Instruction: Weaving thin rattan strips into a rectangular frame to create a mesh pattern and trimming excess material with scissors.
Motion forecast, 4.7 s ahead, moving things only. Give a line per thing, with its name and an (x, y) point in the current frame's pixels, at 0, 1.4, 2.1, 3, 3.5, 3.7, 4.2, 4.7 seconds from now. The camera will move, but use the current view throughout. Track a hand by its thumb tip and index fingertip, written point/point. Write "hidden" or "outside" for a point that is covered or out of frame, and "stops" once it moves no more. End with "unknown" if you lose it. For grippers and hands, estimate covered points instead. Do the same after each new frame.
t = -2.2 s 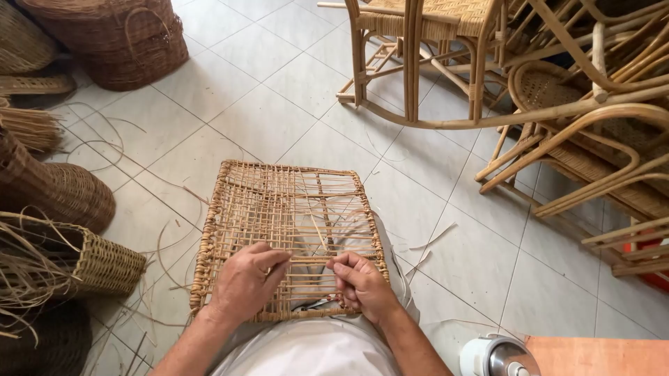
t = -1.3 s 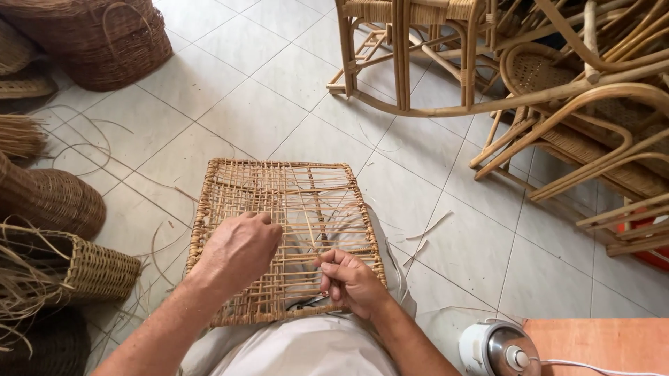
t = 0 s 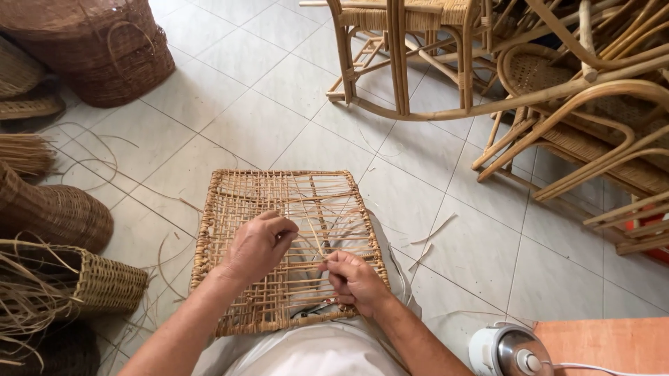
rectangular woven rattan frame: (286, 245) (288, 246) (289, 244) (287, 245) (290, 250) (291, 247) (287, 237) (286, 230)
thin rattan strip: (316, 238) (327, 249) (330, 251) (328, 241) (329, 253) (330, 248) (318, 231) (312, 225)
left hand: (291, 235)/(293, 235) (333, 272)/(332, 265) (327, 275)/(329, 273) (329, 267)/(332, 262) (323, 277)/(316, 274) (322, 274)/(318, 262) (325, 261)/(324, 262) (316, 253)/(314, 253)
right hand: (330, 263)/(323, 267) (339, 267)/(332, 274) (339, 271)/(337, 281) (335, 263)/(343, 271) (331, 274)/(332, 280) (333, 270)/(332, 274) (336, 256)/(339, 263) (337, 257)/(335, 261)

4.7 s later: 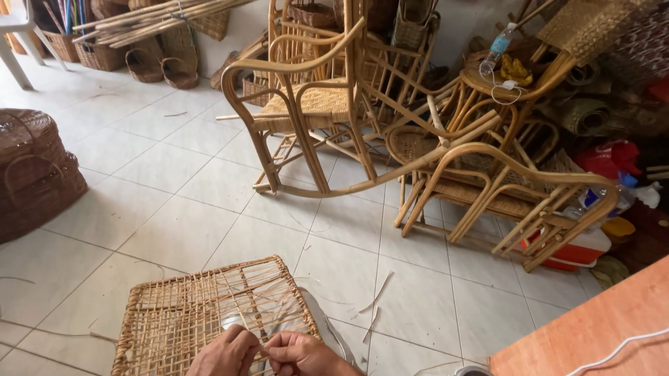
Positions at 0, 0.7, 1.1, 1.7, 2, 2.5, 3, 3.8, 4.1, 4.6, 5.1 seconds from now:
rectangular woven rattan frame: (214, 332) (216, 330) (217, 328) (217, 330) (216, 330) (218, 330) (222, 331) (221, 346) stops
thin rattan strip: (243, 319) (241, 320) (242, 328) (242, 330) (242, 332) (244, 331) (246, 330) (249, 336) (251, 338) (251, 341) (259, 344)
left hand: (254, 348)/(251, 349) (254, 350)/(248, 352) (253, 356)/(247, 356) (250, 359)/(242, 367) (254, 361)/(244, 367) (256, 364)/(246, 369) (257, 364)/(249, 369) (249, 367)/(246, 372) (258, 366)/(247, 371) outside outside
right hand: (270, 348)/(269, 353) (270, 351)/(262, 351) (267, 356)/(258, 356) (259, 360)/(256, 363) (266, 357)/(257, 365) (267, 359)/(262, 366) (271, 361)/(268, 365) (269, 367)/(271, 371) (268, 364)/(269, 371) outside outside

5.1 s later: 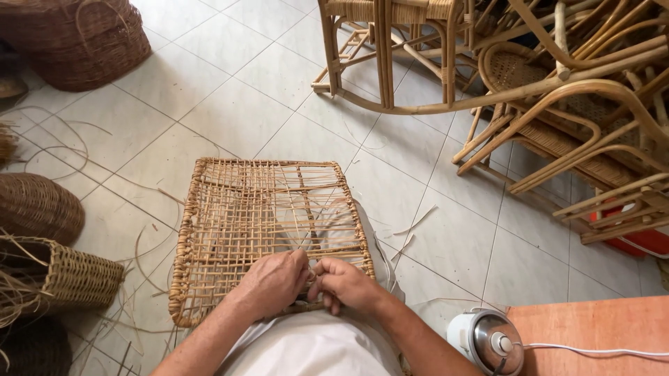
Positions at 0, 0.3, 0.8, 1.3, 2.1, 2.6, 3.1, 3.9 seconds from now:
thin rattan strip: (303, 242) (298, 231) (300, 228) (302, 225) (301, 223) (301, 225) (305, 229) (314, 227)
left hand: (306, 272)/(296, 272) (309, 265)/(305, 266) (311, 261)/(308, 267) (310, 264)/(307, 265) (312, 271)/(313, 259) (313, 277)/(309, 262) (311, 263)/(304, 258) (314, 254)/(313, 247)
right hand: (320, 285)/(310, 282) (322, 267)/(321, 267) (315, 273)/(318, 264) (325, 262)/(321, 271) (332, 266)/(323, 263) (329, 262)/(318, 261) (326, 262)/(327, 261) (338, 250)/(334, 249)

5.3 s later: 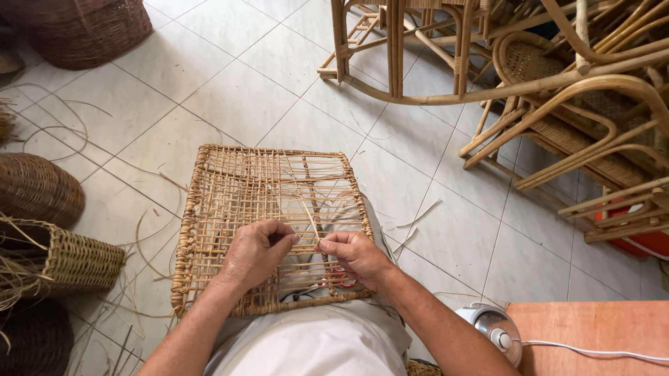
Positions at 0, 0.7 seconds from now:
left hand: (293, 244)/(292, 241) (310, 265)/(311, 253)

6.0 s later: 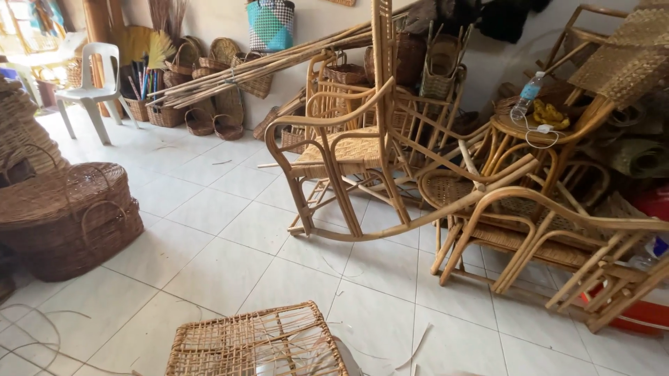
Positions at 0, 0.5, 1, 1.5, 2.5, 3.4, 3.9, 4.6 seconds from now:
rectangular woven rattan frame: hidden hidden (257, 375) outside outside stops

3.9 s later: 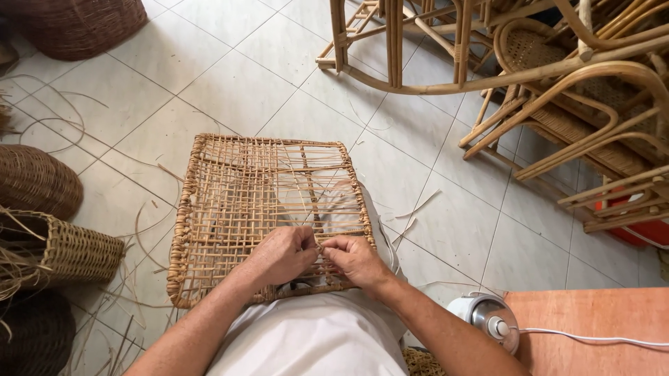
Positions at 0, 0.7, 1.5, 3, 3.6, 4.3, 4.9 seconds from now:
thin rattan strip: (307, 215) (309, 221) (310, 222) (308, 235) (305, 235) (306, 230) (304, 220)
left hand: (315, 256)/(307, 259) (310, 259)/(304, 259) (309, 265)/(301, 267) (302, 257)/(297, 258) (303, 258)/(292, 259) (297, 243)/(313, 232) (312, 266)/(319, 260)
right hand: (323, 253)/(315, 249) (320, 244)/(313, 253) (322, 248)/(321, 261) (324, 267)/(312, 257) (313, 258)/(310, 260) (322, 248)/(324, 252) (326, 263)/(324, 265)

